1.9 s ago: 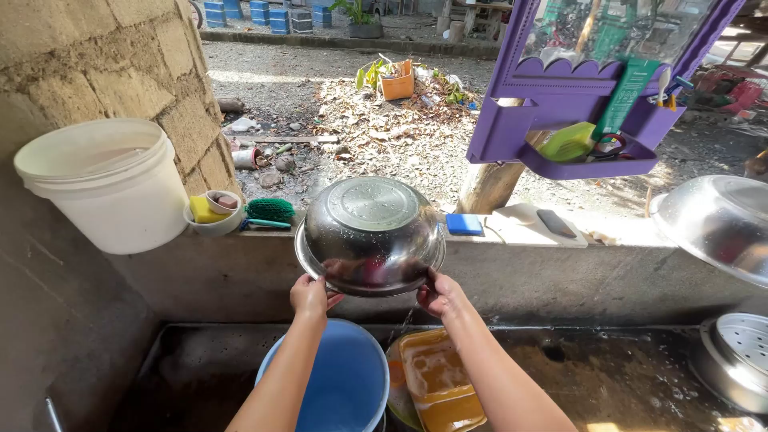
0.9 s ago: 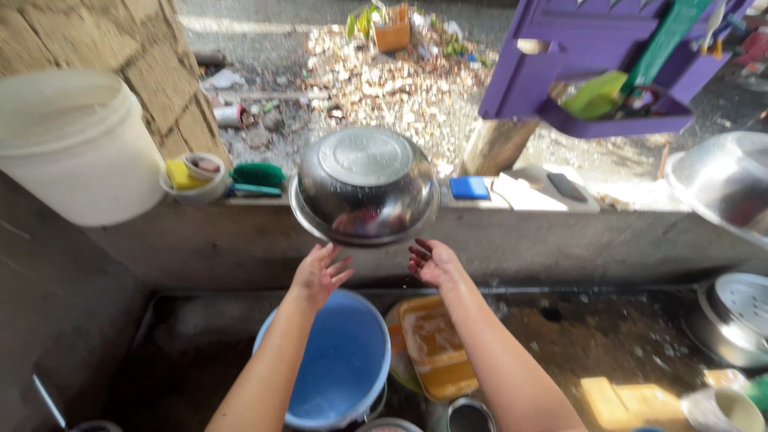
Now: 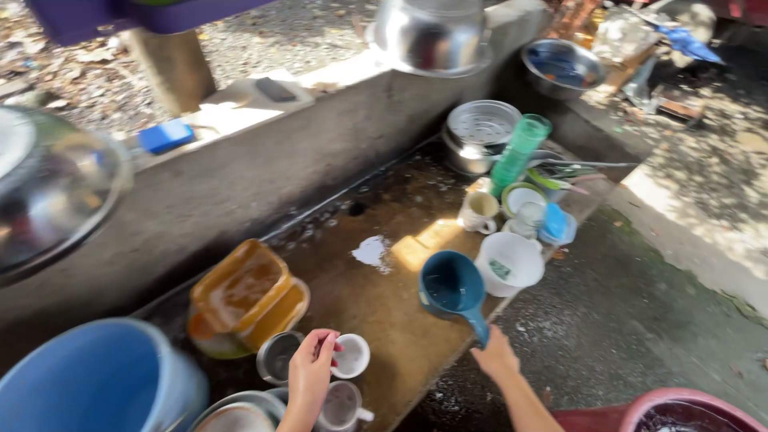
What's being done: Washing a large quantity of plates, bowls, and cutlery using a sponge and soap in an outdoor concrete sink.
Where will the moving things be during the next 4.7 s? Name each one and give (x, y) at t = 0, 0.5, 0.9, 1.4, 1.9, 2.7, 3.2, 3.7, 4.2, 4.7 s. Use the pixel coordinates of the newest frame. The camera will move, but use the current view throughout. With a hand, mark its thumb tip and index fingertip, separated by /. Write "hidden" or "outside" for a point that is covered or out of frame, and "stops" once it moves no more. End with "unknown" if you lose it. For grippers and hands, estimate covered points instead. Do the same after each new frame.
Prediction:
teal water dipper: (452, 287) (449, 298) (476, 288) (610, 313) (684, 431) outside (656, 314) (601, 268) (626, 265) (660, 323)
left hand: (333, 337)/(339, 336) (455, 353)/(454, 353) (487, 347)/(480, 351) (559, 375)/(549, 360) (534, 369)/(536, 368) (559, 368)/(562, 370) (502, 289)/(502, 283) (494, 300)/(482, 284) (490, 306)/(483, 294) (488, 312)/(483, 306)
right hand: (472, 349)/(492, 324) (471, 383)/(474, 361) (496, 384)/(499, 359) (557, 378)/(552, 365) outside outside (608, 378)/(611, 385) (558, 329)/(568, 333) (584, 324)/(586, 328) (606, 373)/(610, 379)

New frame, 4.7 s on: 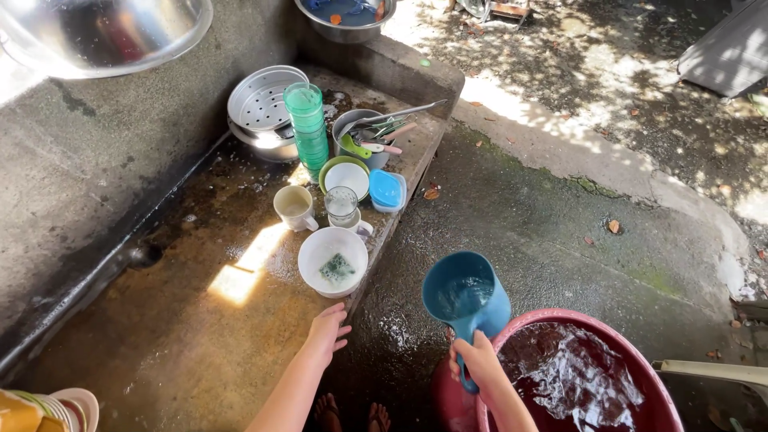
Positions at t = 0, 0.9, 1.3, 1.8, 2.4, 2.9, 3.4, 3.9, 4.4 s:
teal water dipper: (466, 296) (412, 245) (541, 372) (562, 406) (545, 400) stops
left hand: (342, 315)/(342, 306) (338, 322)/(339, 310) (376, 329)/(380, 319) (396, 339)/(400, 332) (290, 355)/(289, 333) outside outside outside outside
right hand: (454, 345)/(458, 349) (405, 301)/(412, 298) (498, 406)/(501, 415) outside (392, 331)/(397, 307) outside outside outside outside

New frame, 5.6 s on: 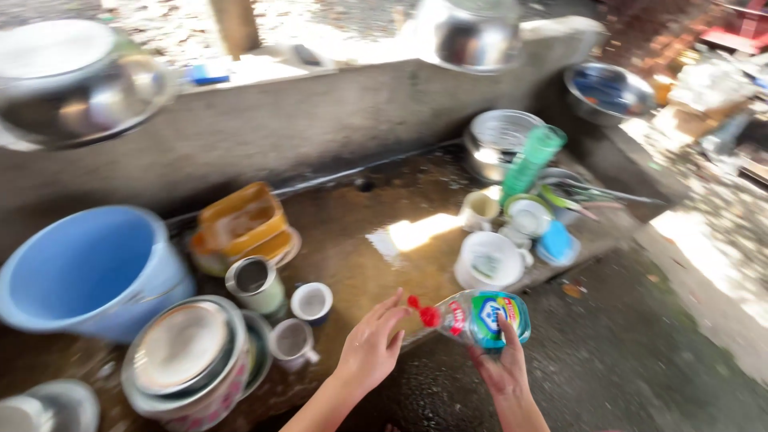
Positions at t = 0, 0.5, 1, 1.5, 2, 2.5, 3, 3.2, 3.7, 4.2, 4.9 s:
dish soap bottle with red cap: (480, 319) (572, 266) (545, 228) (546, 219) (552, 219) (556, 222) (557, 275) (534, 292) (501, 269) (354, 312) outside
left hand: (401, 334)/(405, 315) (488, 283)/(486, 265) (515, 238)/(520, 207) (533, 237)/(534, 211) (531, 231)/(536, 212) (526, 234)/(533, 206) (498, 239)/(487, 220) (510, 268)/(485, 246) (508, 249)/(504, 221) (392, 299)/(385, 295) outside
right hand: (500, 316)/(486, 311) (559, 266)/(579, 254) (530, 236)/(546, 225) (532, 229)/(545, 217) (535, 229)/(547, 218) (537, 230)/(548, 219) (566, 270)/(574, 271) (554, 293)/(545, 294) (485, 261)/(471, 267) (355, 309)/(350, 305) outside

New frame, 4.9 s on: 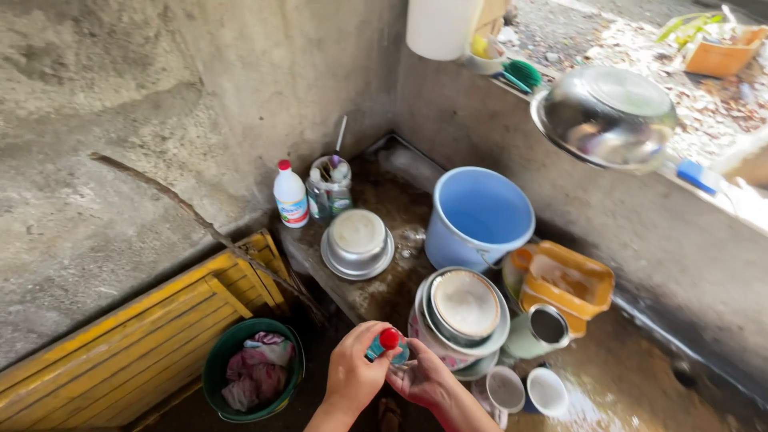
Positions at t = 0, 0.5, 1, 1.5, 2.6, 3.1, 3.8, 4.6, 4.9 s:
dish soap bottle with red cap: (388, 348) (331, 276) (297, 220) (308, 208) (361, 206) hidden hidden hidden hidden
left hand: (397, 350)/(386, 326) (333, 276)/(320, 266) (301, 233)/(293, 227) (320, 216)/(310, 214) (519, 312)/(529, 302) outside outside outside outside
right hand: (406, 337)/(387, 351) (357, 275)/(347, 284) (326, 245)/(327, 237) (344, 239)/(346, 240) outside outside outside outside outside

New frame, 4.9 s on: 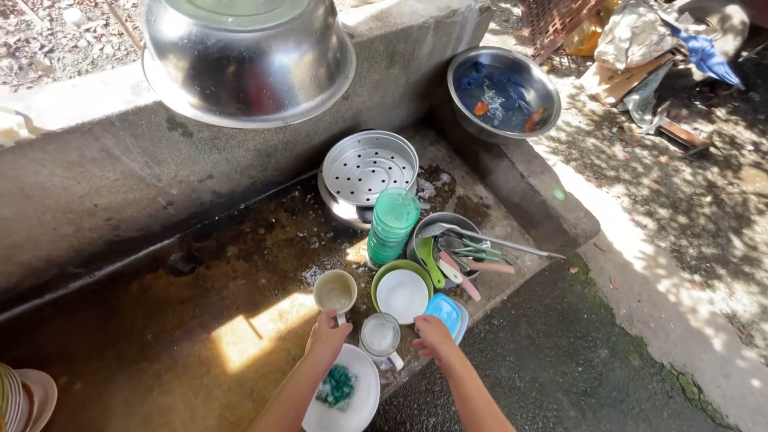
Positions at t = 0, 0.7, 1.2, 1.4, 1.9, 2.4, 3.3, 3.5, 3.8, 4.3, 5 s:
metal pot full of utensils: (446, 250) (446, 250) (446, 250) (446, 250) (447, 255) (463, 273) (472, 274) (477, 282) (500, 284) (398, 313) (216, 383)
left hand: (349, 324)/(332, 309) (349, 251)/(331, 245) (354, 245)/(353, 246) (351, 250)/(351, 246) (350, 253)/(357, 255) (323, 273)/(331, 272) (439, 277)/(433, 265) (447, 283)/(441, 272) (464, 285)/(457, 274) (355, 342)/(346, 334) (193, 428)/outside
right hand: (417, 325)/(414, 320) (443, 211)/(442, 204) (491, 291)/(493, 288) (495, 283)/(491, 281) (460, 283)/(450, 284) (471, 304)/(468, 299) (483, 308)/(488, 300) (491, 319)/(493, 312) (515, 332)/(520, 327) (451, 346)/(450, 333) (275, 359)/(272, 349)

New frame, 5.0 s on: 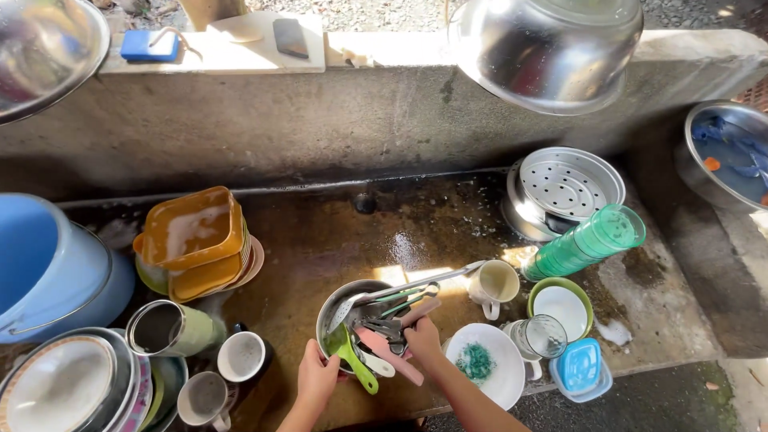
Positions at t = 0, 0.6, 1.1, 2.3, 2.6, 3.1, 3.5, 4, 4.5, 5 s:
metal pot full of utensils: (364, 326) (368, 312) (368, 312) (368, 312) (368, 312) (368, 312) (368, 312) (368, 312) (372, 309) (383, 313)
small container with blue lid: (580, 368) (580, 368) (562, 381) (639, 317) stops
green bowl with white bowl inside: (560, 310) (560, 310) (560, 310) (613, 288) (604, 285) stops
white mug with drinking glass inside: (536, 338) (536, 338) (536, 338) (529, 345) (533, 342) (557, 322) (567, 300) stops
orange rectangular plastic container: (190, 229) (190, 229) (190, 229) (190, 229) (190, 229) (190, 229) (190, 229) (195, 234) (253, 229) (298, 267)
left hand: (337, 354)/(329, 356) (332, 345)/(328, 353) (474, 323)/(469, 311) (491, 348)/(490, 338) (497, 349)/(497, 336) (499, 344)/(494, 338) (369, 327)/(372, 319) (247, 260)/(220, 234) (258, 264)/(259, 265) (273, 304)/(280, 296)
right hand: (409, 329)/(407, 319) (467, 319)/(467, 305) (561, 407)/(561, 411) (585, 317)/(581, 314) (528, 359)/(521, 367) (549, 339)/(543, 344) (513, 340)/(527, 334) (434, 328)/(437, 312) (364, 355)/(364, 342) (384, 359)/(387, 362)

